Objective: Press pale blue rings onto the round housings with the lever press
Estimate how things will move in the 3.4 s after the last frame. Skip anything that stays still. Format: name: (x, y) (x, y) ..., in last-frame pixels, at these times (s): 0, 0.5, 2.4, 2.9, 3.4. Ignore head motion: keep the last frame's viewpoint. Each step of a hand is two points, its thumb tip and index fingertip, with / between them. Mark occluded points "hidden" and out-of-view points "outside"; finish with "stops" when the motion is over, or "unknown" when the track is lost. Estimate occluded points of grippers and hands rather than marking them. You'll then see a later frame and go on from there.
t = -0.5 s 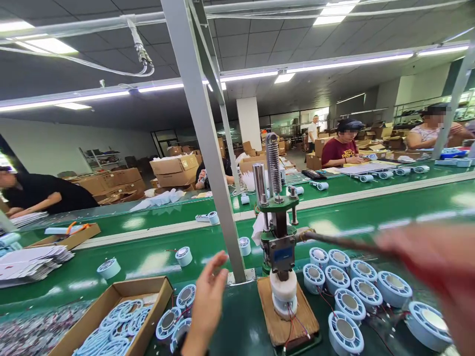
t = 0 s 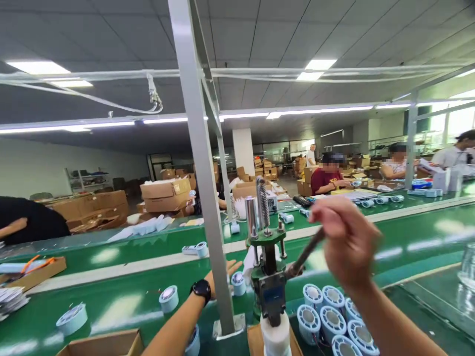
press lever with red knob: (315, 242) (285, 219) (294, 213) stops
round pale blue housing: (238, 284) (196, 277) outside outside outside
left hand: (236, 286)/(237, 274) (195, 275)/(189, 277) unknown
right hand: (323, 218)/(312, 225) (277, 175)/(273, 183) outside outside outside

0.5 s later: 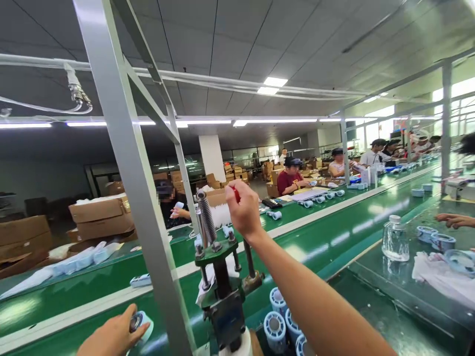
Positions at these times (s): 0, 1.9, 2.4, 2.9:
press lever with red knob: (243, 232) (252, 225) stops
round pale blue housing: (140, 326) outside outside outside
right hand: (229, 187)/(227, 195) outside outside outside

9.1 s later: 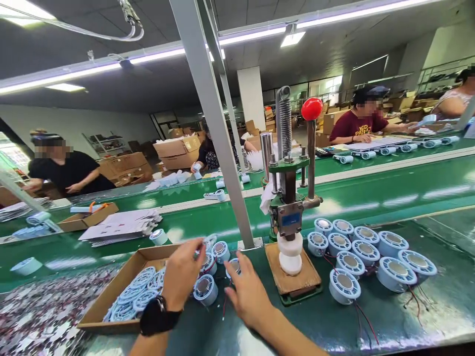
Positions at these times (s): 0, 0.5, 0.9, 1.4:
pale blue slotted ring: (199, 253) (229, 288) (254, 317) (274, 316)
round pale blue housing: (234, 270) (295, 325) (296, 323) (275, 326)
right hand: (238, 296)/(226, 271) (298, 337)/(283, 331) (303, 337)/(287, 307) (288, 338)/(280, 297)

